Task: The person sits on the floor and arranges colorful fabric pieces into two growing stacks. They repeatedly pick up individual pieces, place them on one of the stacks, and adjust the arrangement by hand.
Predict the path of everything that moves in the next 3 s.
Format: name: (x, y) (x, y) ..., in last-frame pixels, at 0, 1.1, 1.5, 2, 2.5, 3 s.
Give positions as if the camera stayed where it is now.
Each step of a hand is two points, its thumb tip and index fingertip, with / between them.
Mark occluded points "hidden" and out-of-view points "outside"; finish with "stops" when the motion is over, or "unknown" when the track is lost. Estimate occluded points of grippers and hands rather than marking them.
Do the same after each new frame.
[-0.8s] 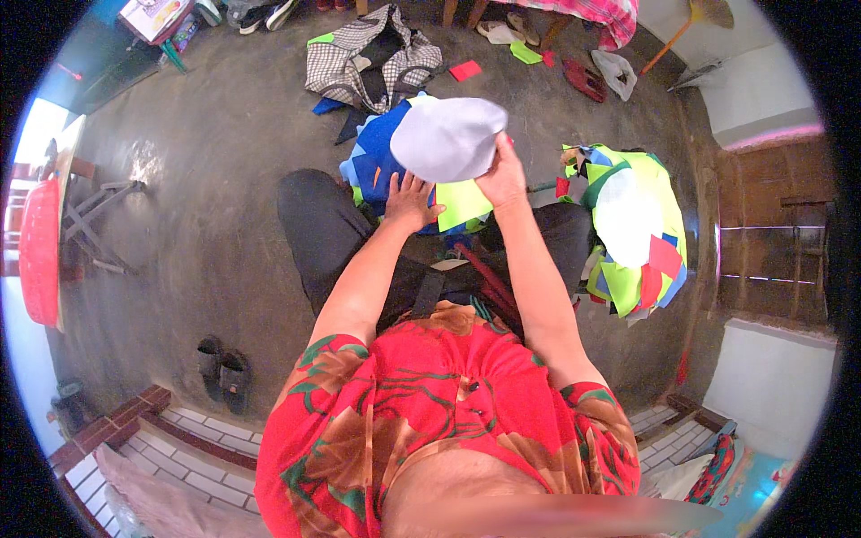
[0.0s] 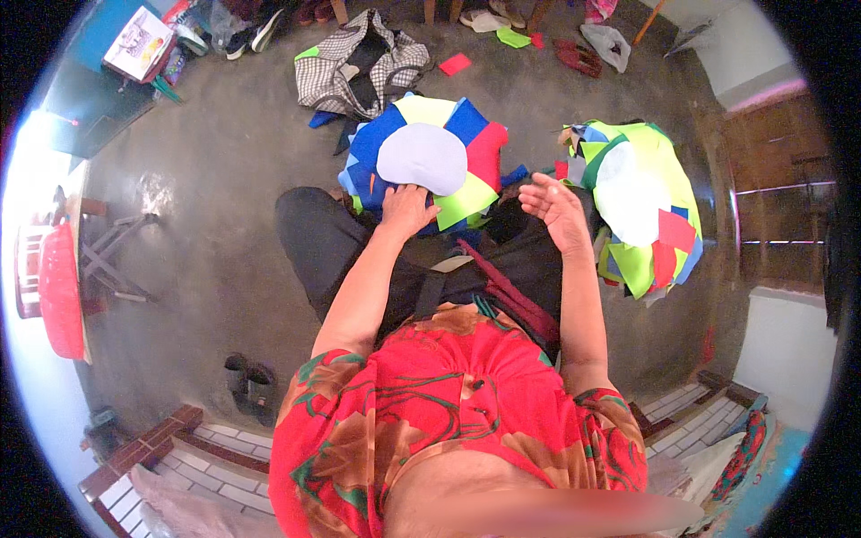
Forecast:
red rectangular fabric piece: (675, 230) (675, 230) (676, 232) (673, 234) (589, 196) (515, 109)
left hand: (436, 206)/(428, 187) (437, 196)/(435, 165) (435, 206)/(436, 177) (443, 206)/(443, 177) stops
right hand: (553, 185)/(537, 174) (550, 196)/(543, 177) (657, 229)/(675, 221) (663, 237)/(668, 229) (624, 181)/(618, 172) (520, 117)/(520, 109)

